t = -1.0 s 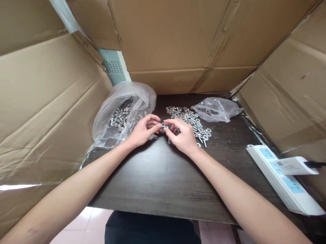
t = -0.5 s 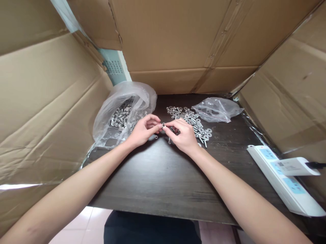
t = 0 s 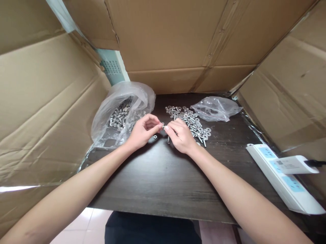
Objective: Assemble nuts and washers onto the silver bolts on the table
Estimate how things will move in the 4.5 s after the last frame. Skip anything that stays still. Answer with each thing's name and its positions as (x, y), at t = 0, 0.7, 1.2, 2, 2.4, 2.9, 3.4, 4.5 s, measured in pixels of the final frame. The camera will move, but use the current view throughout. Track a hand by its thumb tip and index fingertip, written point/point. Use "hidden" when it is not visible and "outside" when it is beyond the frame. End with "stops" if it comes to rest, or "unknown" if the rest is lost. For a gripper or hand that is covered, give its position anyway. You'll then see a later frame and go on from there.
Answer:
left hand: (164, 126)/(157, 123) (163, 129)/(163, 122) (162, 132)/(163, 127) (160, 131)/(163, 127) (160, 131)/(161, 125) (162, 129)/(159, 125) (162, 129)/(162, 126) (160, 126)/(160, 126)
right hand: (164, 127)/(169, 137) (164, 128)/(164, 130) (166, 127)/(167, 132) (165, 127)/(166, 131) (167, 127)/(166, 128) (167, 126)/(165, 127) (166, 127)/(165, 128) (166, 130)/(167, 135)

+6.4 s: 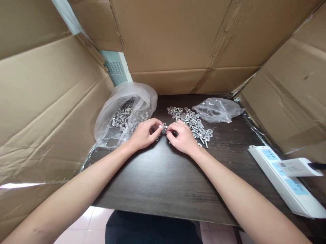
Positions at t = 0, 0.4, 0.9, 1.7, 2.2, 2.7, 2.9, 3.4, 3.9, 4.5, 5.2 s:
right hand: (168, 131)/(168, 136) (168, 130)/(167, 132) (168, 132)/(168, 137) (169, 130)/(169, 135) (170, 128)/(169, 133) (171, 128)/(166, 129) stops

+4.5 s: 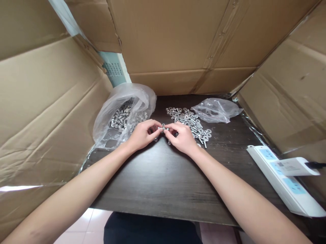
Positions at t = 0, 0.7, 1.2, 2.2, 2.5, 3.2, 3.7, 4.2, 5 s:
right hand: (166, 130)/(163, 130) (164, 132)/(164, 131) (166, 133)/(164, 135) (167, 132)/(163, 130) (167, 132)/(162, 132) (168, 132)/(162, 127) (167, 132)/(162, 129) (165, 131)/(163, 130) (166, 127)/(168, 134)

